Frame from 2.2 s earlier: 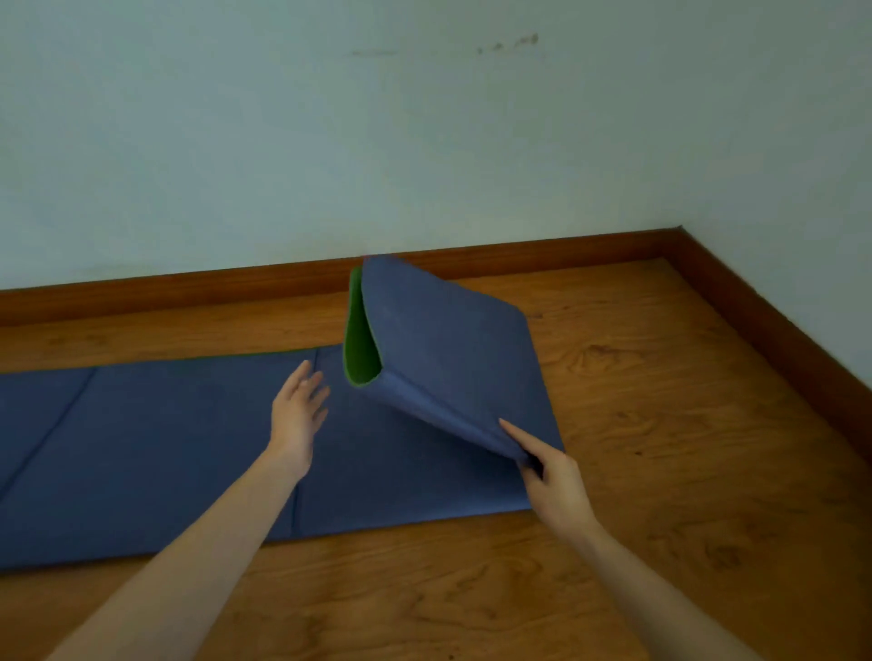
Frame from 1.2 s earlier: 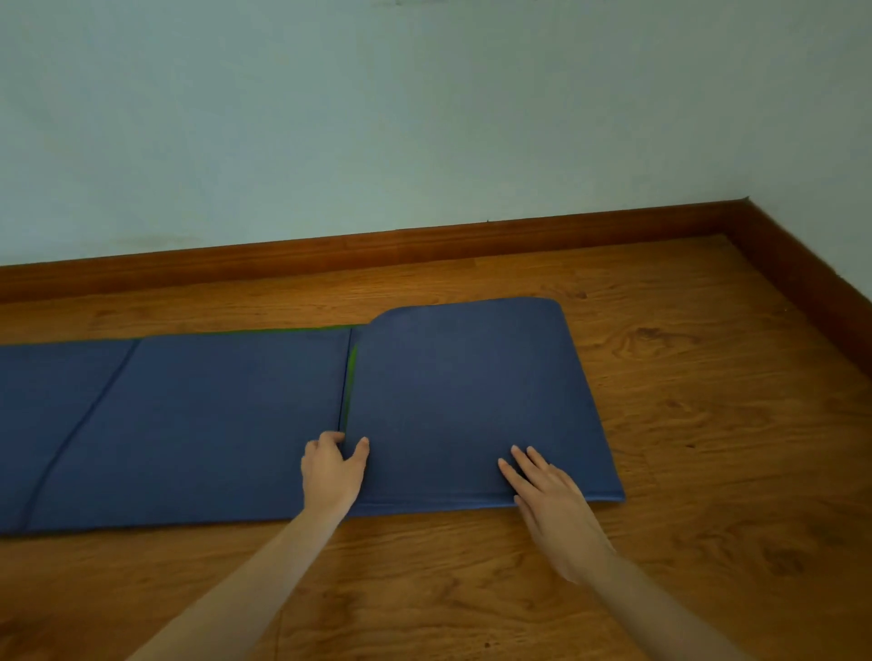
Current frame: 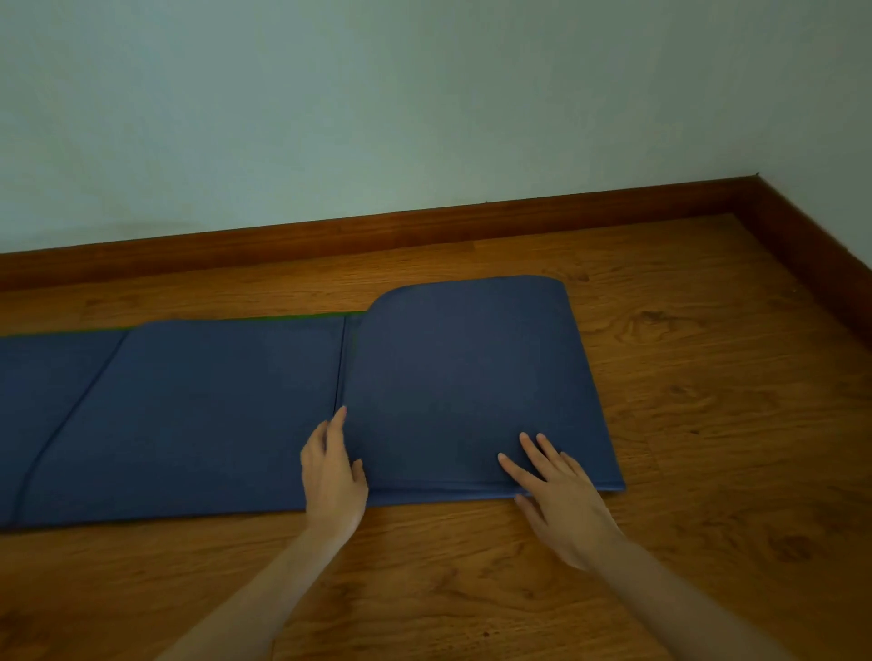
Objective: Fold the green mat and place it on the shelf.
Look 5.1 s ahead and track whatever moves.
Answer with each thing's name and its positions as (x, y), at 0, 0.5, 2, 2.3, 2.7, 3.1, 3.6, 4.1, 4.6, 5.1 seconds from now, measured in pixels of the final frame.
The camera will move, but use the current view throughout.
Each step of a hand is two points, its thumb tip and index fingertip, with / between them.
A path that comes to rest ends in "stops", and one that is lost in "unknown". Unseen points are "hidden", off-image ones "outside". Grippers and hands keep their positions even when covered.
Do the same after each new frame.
blue and green foldable mat: (320, 398) (326, 397) (325, 403) (325, 409) (266, 416) (256, 416) (211, 420) (198, 422) (234, 407) (180, 441)
left hand: (355, 460)/(340, 405) (351, 417)/(345, 432) (416, 439)/(403, 399) (425, 443)/(416, 412) (414, 530)/(398, 460) (426, 500)/(375, 434) (397, 429)/(332, 397) (359, 398)/(347, 389) (400, 421)/(392, 411) (326, 485)/(355, 532)
right hand: (514, 482)/(500, 437) (524, 518)/(504, 471) (487, 442)/(485, 414) (506, 458)/(511, 432) (545, 446)/(601, 425) (584, 386)/(605, 399) (435, 276)/(482, 234) (369, 380)/(395, 290) (411, 412)/(414, 350) (380, 478)/(381, 430)

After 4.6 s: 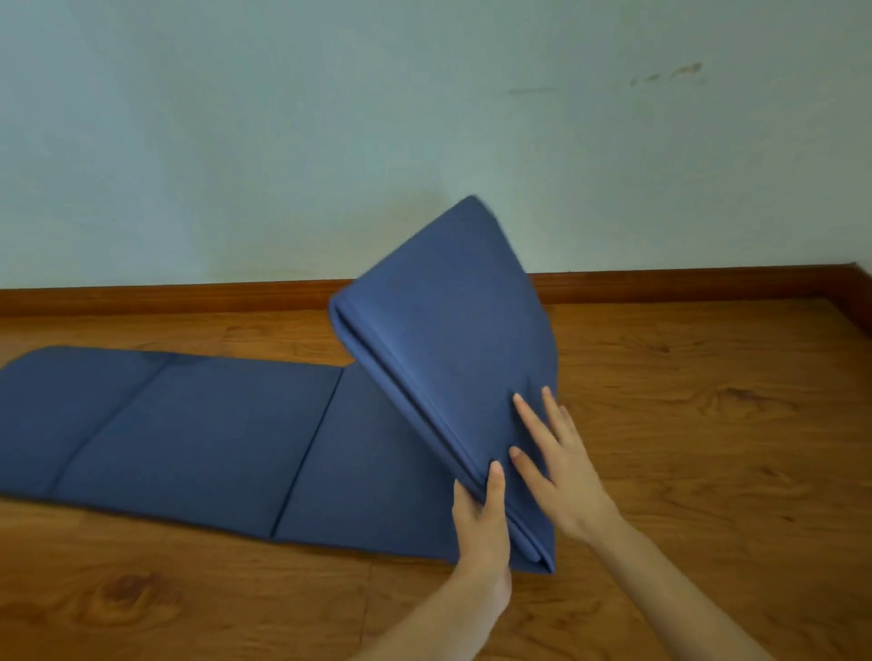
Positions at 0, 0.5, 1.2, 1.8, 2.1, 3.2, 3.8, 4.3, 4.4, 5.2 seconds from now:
blue and green foldable mat: (368, 423) (313, 446) (312, 444) (312, 442) (308, 440) (309, 453) (309, 453) (305, 455) (304, 450) (298, 420)
left hand: (503, 453)/(489, 446) (423, 506)/(446, 553) (298, 430)/(311, 445) (299, 478)/(281, 459) (350, 513)/(343, 464) (337, 601)/(335, 505) (346, 541)/(345, 476) (308, 594)/(323, 509) (300, 588)/(312, 500) (396, 423)/(373, 342)
right hand: (509, 448)/(517, 394) (472, 506)/(471, 465) (489, 497)/(480, 457) (493, 514)/(485, 511) (455, 534)/(458, 499) (472, 618)/(438, 510) (386, 590)/(380, 530) (406, 589)/(395, 530) (406, 581)/(393, 521) (418, 444)/(414, 383)

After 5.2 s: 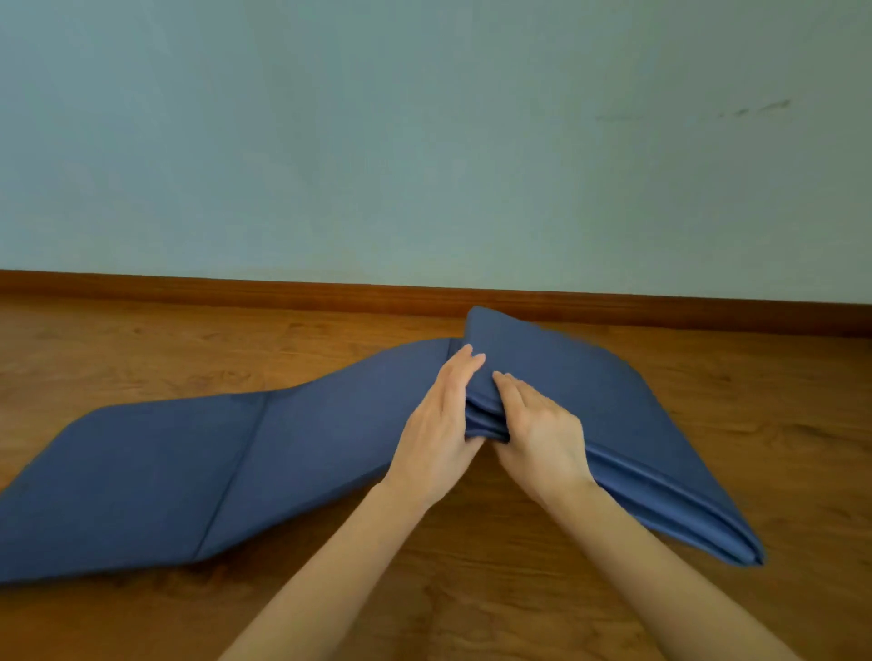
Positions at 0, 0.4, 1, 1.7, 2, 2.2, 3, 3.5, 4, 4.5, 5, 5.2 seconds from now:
blue and green foldable mat: (395, 416) (436, 372) (510, 350) (533, 350) (532, 399) (571, 388) (547, 437) (479, 456) (444, 451) (445, 457) (453, 473) (453, 476)
left hand: (488, 426)/(483, 347) (452, 438)/(391, 369) (599, 376)/(542, 308) (520, 378)/(554, 365) (514, 417)/(510, 412) (554, 396)/(563, 414) (412, 355)/(439, 354) (390, 416)/(384, 429) (362, 452)/(345, 434) (355, 463)/(335, 426) (388, 476)/(371, 459) (390, 481)/(372, 467)
right hand: (501, 450)/(501, 390) (539, 426)/(550, 365) (592, 363)/(621, 325) (519, 420)/(643, 354) (626, 377)/(664, 352) (684, 371)/(729, 354) (559, 397)/(602, 332) (386, 561)/(361, 496) (496, 463)/(522, 432) (510, 459)/(562, 426) (521, 484)/(573, 468) (514, 483)/(569, 467)

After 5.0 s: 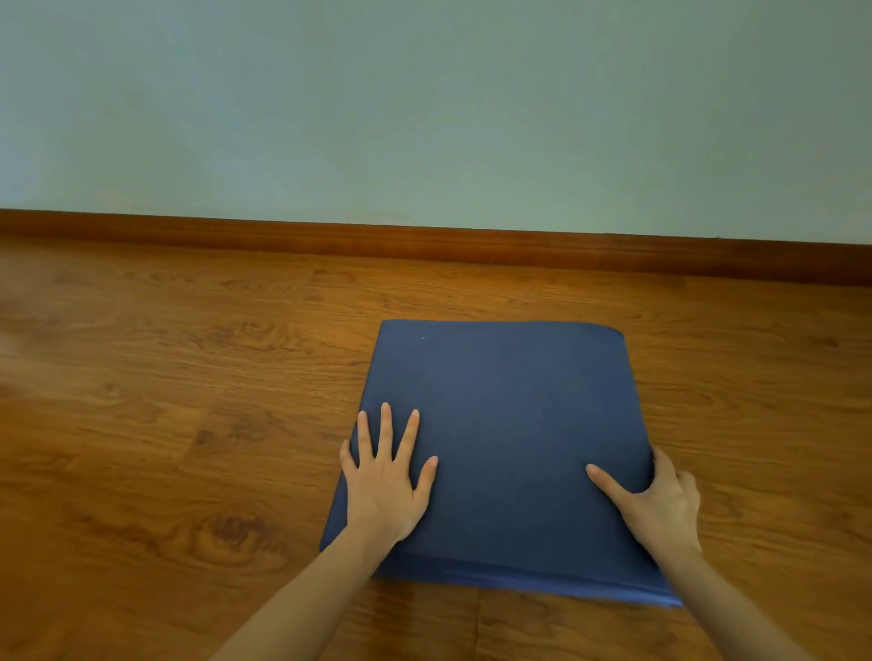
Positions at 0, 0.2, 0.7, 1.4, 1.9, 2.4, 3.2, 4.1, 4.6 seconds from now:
blue and green foldable mat: (501, 447) (501, 450) (499, 444) (505, 430) (583, 499) (618, 503) (607, 487) (628, 479) (554, 399)
left hand: (428, 449)/(407, 426) (430, 453)/(408, 434) (380, 389)/(355, 378) (371, 299)/(270, 247) (553, 516)/(552, 281) (585, 439)/(572, 329) (591, 456)/(594, 336) (527, 430)/(508, 287) (419, 398)/(339, 185)
right hand: (584, 465)/(643, 447) (577, 465)/(635, 444) (587, 382)/(602, 392) (646, 395)/(659, 333) (787, 543)/(751, 414) outside (635, 465)/(656, 378) (603, 439)/(609, 342) (647, 431)/(653, 297)

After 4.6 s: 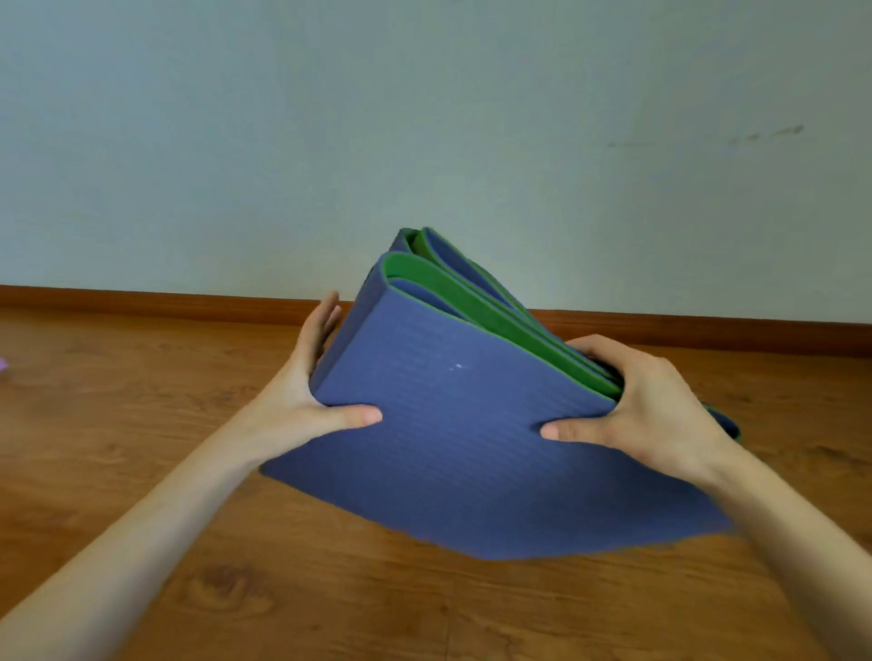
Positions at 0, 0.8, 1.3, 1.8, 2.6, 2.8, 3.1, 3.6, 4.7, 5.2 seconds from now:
blue and green foldable mat: (477, 423) (642, 455) (698, 470) (690, 480) (660, 465) (647, 450) (642, 433) (676, 433) hidden hidden
left hand: (388, 419)/(342, 286) (696, 413)/(670, 305) (644, 441)/(631, 309) (659, 425)/(645, 337) (598, 419)/(594, 345) (587, 397)/(591, 328) (588, 390)/(587, 327) (632, 470)/(617, 398) unknown
right hand: (531, 439)/(539, 357) (773, 448)/(775, 309) outside/(845, 368) (803, 495)/(844, 327) (681, 416)/(685, 354) (670, 412)/(673, 353) (654, 392)/(659, 342) (701, 467)/(680, 395) unknown

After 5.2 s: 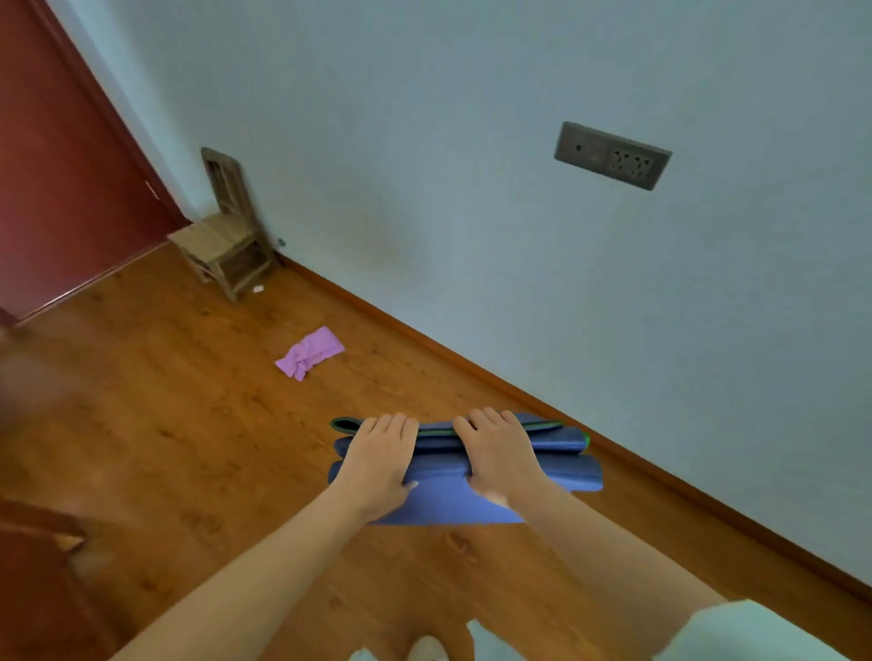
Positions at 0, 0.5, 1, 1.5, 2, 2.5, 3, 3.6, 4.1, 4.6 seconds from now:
blue and green foldable mat: (447, 472) (272, 428) (124, 345) (18, 297) outside outside outside outside outside outside
left hand: (411, 508)/(405, 445) (233, 434)/(216, 388) (76, 345)/(39, 313) outside outside outside outside outside outside outside
right hand: (473, 490)/(462, 440) (281, 408)/(264, 364) (120, 325)/(82, 294) (7, 285)/outside outside outside outside outside outside outside

